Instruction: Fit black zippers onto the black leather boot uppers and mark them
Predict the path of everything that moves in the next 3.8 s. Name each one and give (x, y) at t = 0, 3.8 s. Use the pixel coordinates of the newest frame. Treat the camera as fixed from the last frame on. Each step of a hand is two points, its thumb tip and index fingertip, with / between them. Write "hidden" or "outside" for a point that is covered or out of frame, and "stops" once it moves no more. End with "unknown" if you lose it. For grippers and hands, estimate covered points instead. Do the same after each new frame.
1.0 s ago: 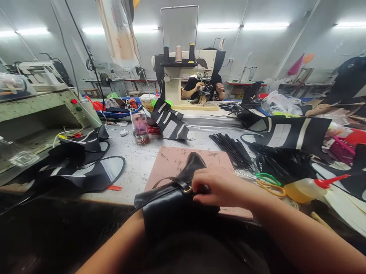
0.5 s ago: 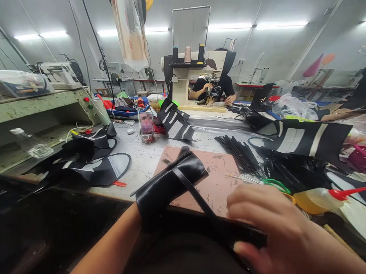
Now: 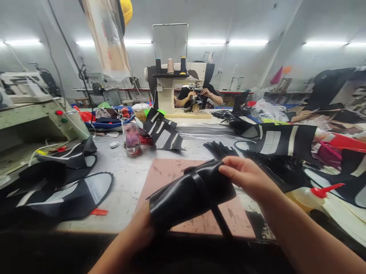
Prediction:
black leather boot upper with strap: (189, 194) (226, 120)
left hand: (166, 207)/(170, 199) (168, 195)/(167, 190)
right hand: (217, 169)/(223, 176) (225, 163)/(219, 156)

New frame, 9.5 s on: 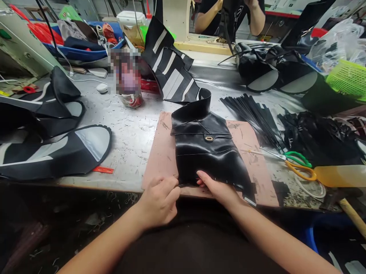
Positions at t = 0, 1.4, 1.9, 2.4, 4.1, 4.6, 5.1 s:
black leather boot upper with gold buckle: (207, 151) (208, 149) (209, 149) (207, 146) (204, 143) (204, 148) (202, 142)
black zipper: hidden (194, 182) (202, 182) (194, 178) (203, 176) (213, 182) (210, 177)
yellow-handled scissors: (289, 163) (289, 163) (289, 163) (289, 163) (289, 163) (296, 174) (304, 186)
left hand: (171, 199)/(179, 194) (183, 202)/(184, 188) (193, 197)/(193, 178) (200, 208)/(207, 183) (231, 202)/(240, 178) (233, 211)/(236, 185) (236, 205)/(236, 178)

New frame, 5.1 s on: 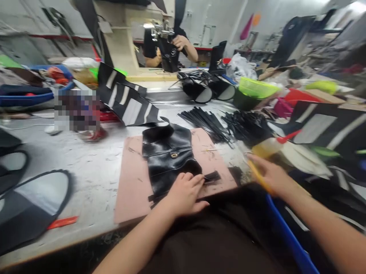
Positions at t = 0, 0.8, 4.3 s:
black leather boot upper with gold buckle: (170, 158) (171, 158) (160, 177)
yellow-handled scissors: (253, 169) (230, 211) (197, 177)
black boot upper with gray toe lining: (29, 207) (29, 207) outside
left hand: (210, 205)/(205, 181) (207, 199)/(206, 179) outside
right hand: (249, 184)/(244, 167) (217, 203)/(213, 200) outside

